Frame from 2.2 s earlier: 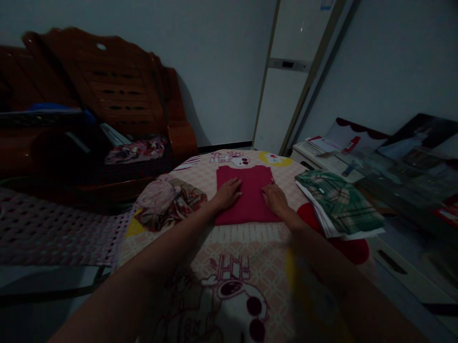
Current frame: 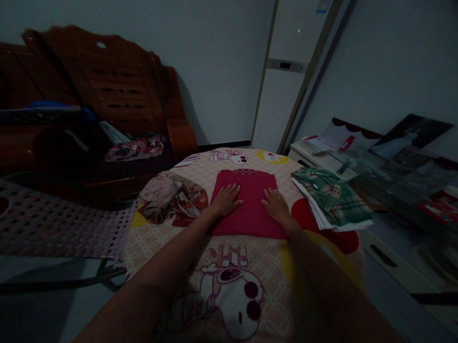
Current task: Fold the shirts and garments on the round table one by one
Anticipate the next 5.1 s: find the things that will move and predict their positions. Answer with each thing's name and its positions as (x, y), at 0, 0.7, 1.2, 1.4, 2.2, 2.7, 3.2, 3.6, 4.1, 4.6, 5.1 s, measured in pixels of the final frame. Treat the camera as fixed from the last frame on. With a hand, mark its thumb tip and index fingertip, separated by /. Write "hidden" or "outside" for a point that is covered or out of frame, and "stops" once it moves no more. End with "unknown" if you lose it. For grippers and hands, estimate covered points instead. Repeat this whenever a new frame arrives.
magenta shirt: (249, 203) (246, 206) (246, 207) (246, 206) (247, 214) stops
left hand: (241, 201)/(240, 188) (223, 176)/(222, 175) (222, 177)/(224, 175) (223, 175)/(224, 172) (217, 206)/(220, 206) (210, 197)/(205, 204) (218, 202)/(217, 200) (219, 202)/(218, 198) (220, 210)/(216, 202) (234, 195)/(238, 190) (227, 198)/(230, 191)
right hand: (263, 201)/(264, 191) (268, 182)/(269, 180) (266, 179)/(265, 177) (270, 179)/(266, 174) (281, 214)/(272, 211) (284, 213)/(277, 214) (273, 218)/(268, 217) (273, 217)/(268, 216) (272, 219)/(267, 218) (267, 201)/(258, 197) (266, 202)/(263, 194)

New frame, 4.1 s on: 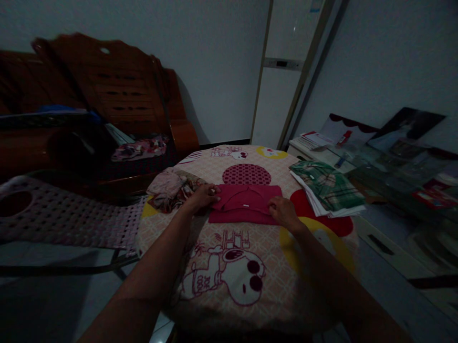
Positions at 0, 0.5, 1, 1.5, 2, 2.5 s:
left hand: (222, 200)/(219, 194) (236, 186)/(239, 182) (229, 189)/(231, 184) (231, 191)/(229, 183) (219, 191)/(223, 187) (221, 188)/(217, 186)
right hand: (272, 207)/(267, 207) (266, 191)/(258, 189) (266, 193)/(263, 186) (271, 192)/(273, 185) (275, 191)/(278, 188) (274, 191)/(276, 189)

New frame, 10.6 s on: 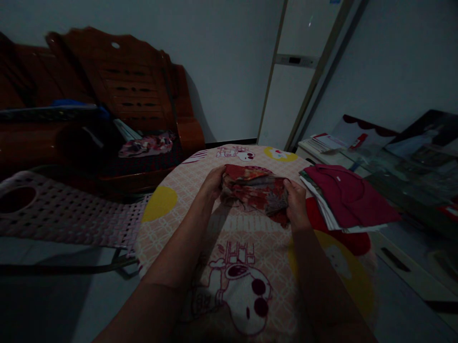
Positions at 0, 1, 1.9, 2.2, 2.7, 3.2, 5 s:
pink and red floral shirt: (255, 191) (273, 195) (252, 191) (243, 196) (259, 179) (250, 175) (234, 197)
left hand: (233, 166)/(235, 171) (252, 191)/(252, 180) (217, 171)/(224, 166) (217, 192)/(221, 189) (229, 160)/(230, 155) (214, 169)/(220, 166) (197, 203)/(190, 207)
right hand: (284, 180)/(280, 183) (299, 179)/(298, 182) (284, 180)/(283, 183) (263, 204)/(265, 201) (283, 184)/(285, 183) (250, 195)/(245, 196) (234, 242)/(230, 241)

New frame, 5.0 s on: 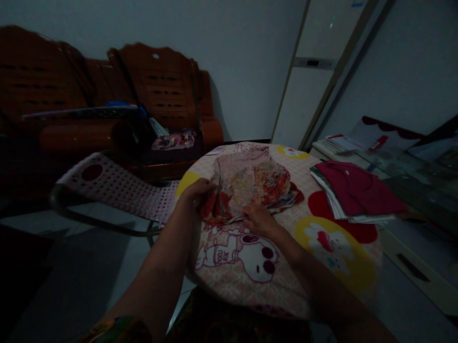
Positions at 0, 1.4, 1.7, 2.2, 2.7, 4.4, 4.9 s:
pink and red floral shirt: (249, 183) (241, 188) (233, 185) (233, 185) (230, 185) (231, 188) (237, 189)
left hand: (217, 187)/(211, 189) (198, 189)/(195, 185) (260, 186)/(262, 183) (264, 188)/(270, 181) (263, 189)/(266, 185) (281, 184)/(278, 182) (269, 193)/(277, 187)
right hand: (247, 220)/(244, 219) (238, 233)/(237, 235) (266, 204)/(262, 206) (288, 189)/(288, 191) (256, 209)/(255, 210) (273, 166)/(271, 165) (300, 156)/(295, 155)

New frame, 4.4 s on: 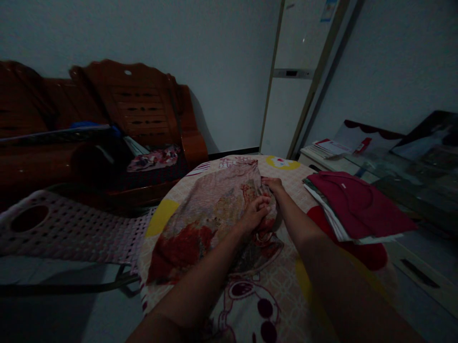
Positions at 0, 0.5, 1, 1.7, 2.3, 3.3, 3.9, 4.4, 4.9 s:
pink and red floral shirt: (218, 214) (225, 212) (224, 212) (225, 215) (235, 214) (240, 219) (242, 219) (243, 221) (247, 220)
left hand: (274, 208)/(270, 204) (262, 216)/(271, 208) (272, 217)/(278, 216) (260, 215)/(270, 213) (262, 221)/(271, 214) (243, 269)/(244, 268) (236, 280)/(241, 275) (226, 263)/(226, 262) (202, 226)/(201, 227)
right hand: (264, 182)/(262, 181) (291, 167)/(286, 167) (285, 170)/(285, 168) (277, 224)/(274, 223) (340, 231)/(345, 231) (275, 265)/(272, 267) (278, 272)/(275, 272) (268, 278)/(275, 281) (264, 269)/(269, 275)

